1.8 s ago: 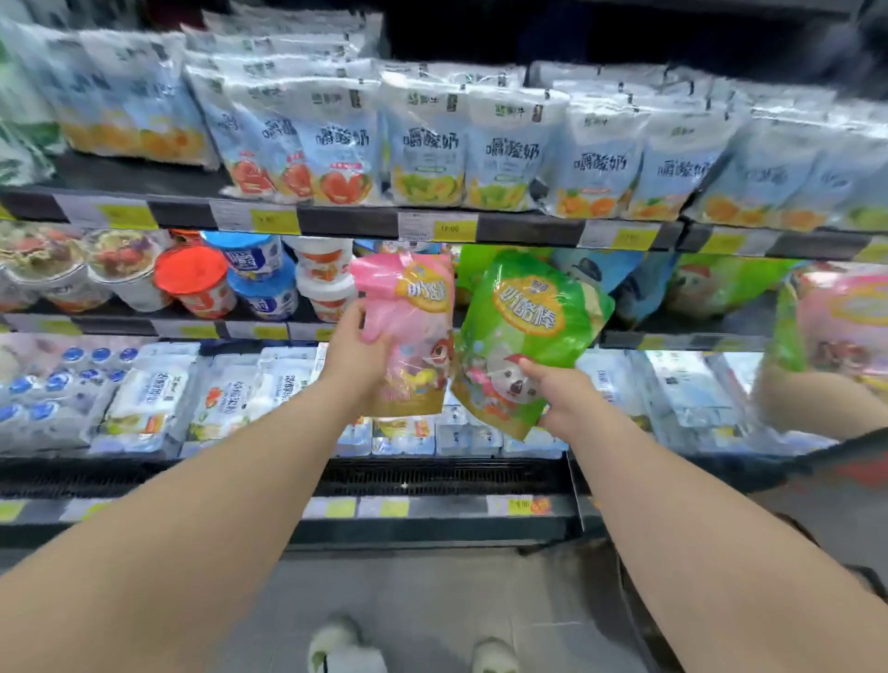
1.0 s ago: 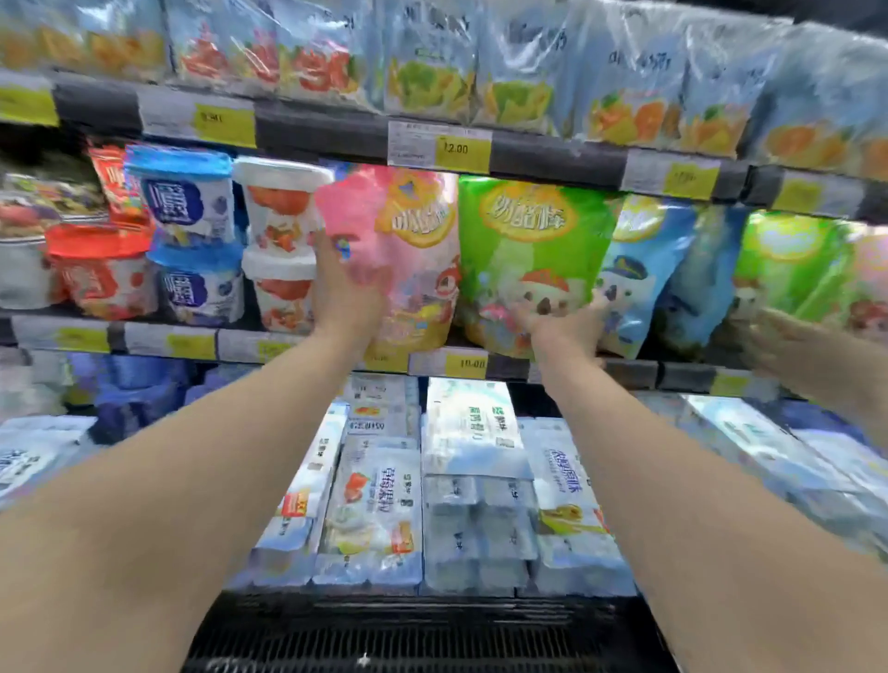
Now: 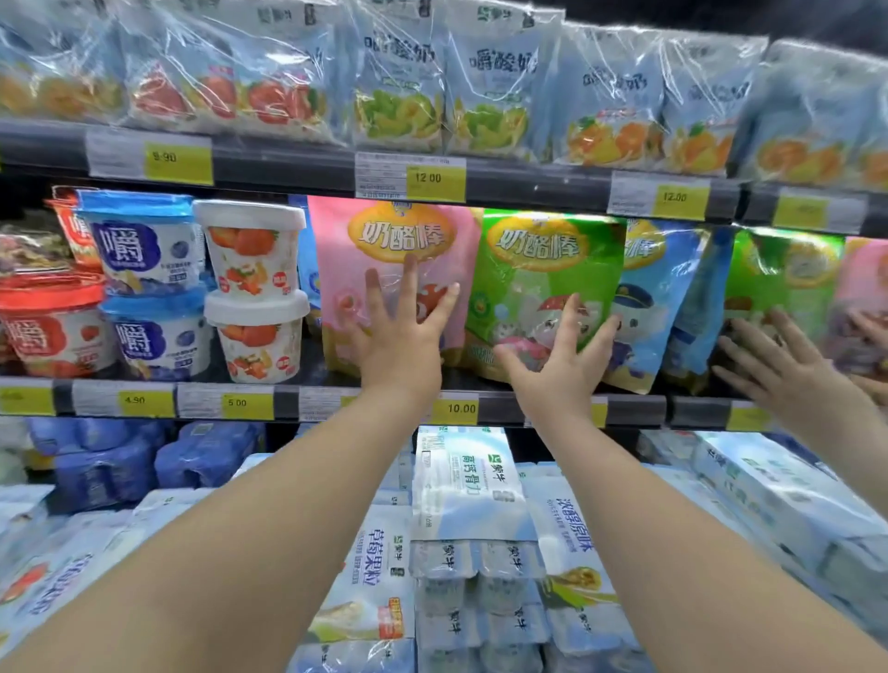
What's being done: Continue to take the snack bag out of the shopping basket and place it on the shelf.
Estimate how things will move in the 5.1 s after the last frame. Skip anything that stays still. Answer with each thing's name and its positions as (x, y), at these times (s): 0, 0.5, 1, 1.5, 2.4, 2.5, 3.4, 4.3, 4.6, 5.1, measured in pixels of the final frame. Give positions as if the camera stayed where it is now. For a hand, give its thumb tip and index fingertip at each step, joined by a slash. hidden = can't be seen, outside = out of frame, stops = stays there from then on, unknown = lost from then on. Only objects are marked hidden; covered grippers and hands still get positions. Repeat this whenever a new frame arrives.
pink snack bag: (394, 282) (360, 275) (366, 281) stops
green snack bag: (544, 291) (499, 286) (509, 288) (504, 287) (473, 271) (473, 271) (483, 286) stops
blue snack bag: (652, 298) (652, 298) (628, 293) (652, 315) (582, 303) (581, 299) (596, 293) (591, 329) stops
left hand: (428, 350)/(456, 279) (391, 344)/(407, 272) (532, 369)/(533, 278) (521, 360)/(519, 292) (554, 297)/(542, 275) (551, 286)/(540, 268) (484, 348)/(486, 275) (433, 465)/(428, 435) (477, 373)/(468, 350) unknown
right hand: (502, 339)/(576, 293) (464, 342)/(519, 288) (592, 334)/(674, 317) (665, 371)/(668, 366) (511, 372)/(577, 300) (518, 365)/(573, 295) (524, 346)/(570, 279) (492, 484)/(507, 463) (573, 393)/(576, 390) unknown

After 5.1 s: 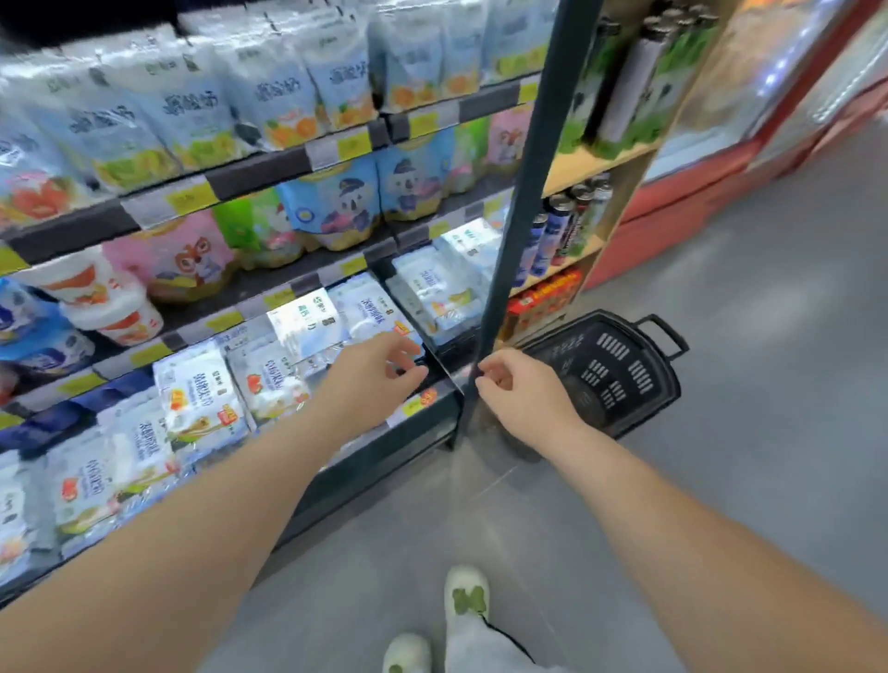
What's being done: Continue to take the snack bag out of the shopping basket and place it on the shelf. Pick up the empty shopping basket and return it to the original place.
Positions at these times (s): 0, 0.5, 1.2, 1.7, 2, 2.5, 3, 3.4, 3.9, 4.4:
black plastic shopping basket: (590, 382) (590, 382) (587, 380) (602, 387) (660, 381) (810, 406) outside outside hidden hidden
left hand: (423, 365)/(422, 352) (607, 355)/(602, 351) (538, 367)/(525, 333) (550, 357)/(536, 342) (603, 343)/(588, 333) (735, 335)/(723, 322) outside outside unknown
right hand: (480, 376)/(476, 368) (662, 389)/(665, 386) (593, 418)/(602, 436) (649, 424)/(655, 426) (728, 426)/(732, 440) outside outside outside unknown

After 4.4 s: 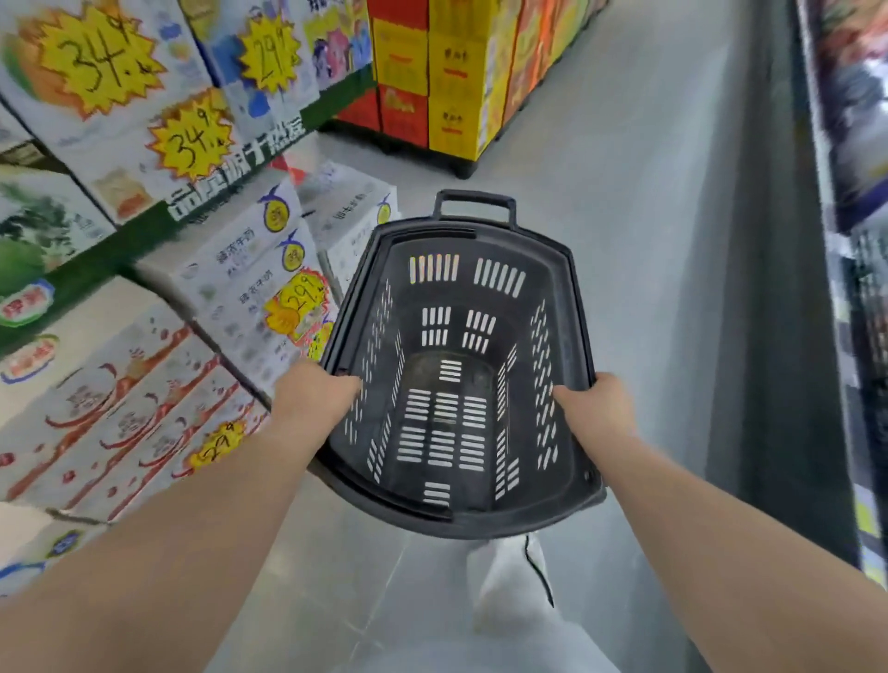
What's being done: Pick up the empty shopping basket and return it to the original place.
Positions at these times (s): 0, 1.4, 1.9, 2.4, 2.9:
black plastic shopping basket: (455, 375) (491, 68) (435, 49) (400, 75) (403, 123)
left hand: (354, 383)/(340, 385) (449, 79)/(442, 83) (408, 66)/(403, 73) (388, 93)/(379, 107) (396, 143)/(392, 155)
right hand: (559, 386)/(568, 388) (540, 73)/(546, 66) (471, 42)/(474, 36) (434, 73)/(427, 55) (434, 117)/(422, 101)

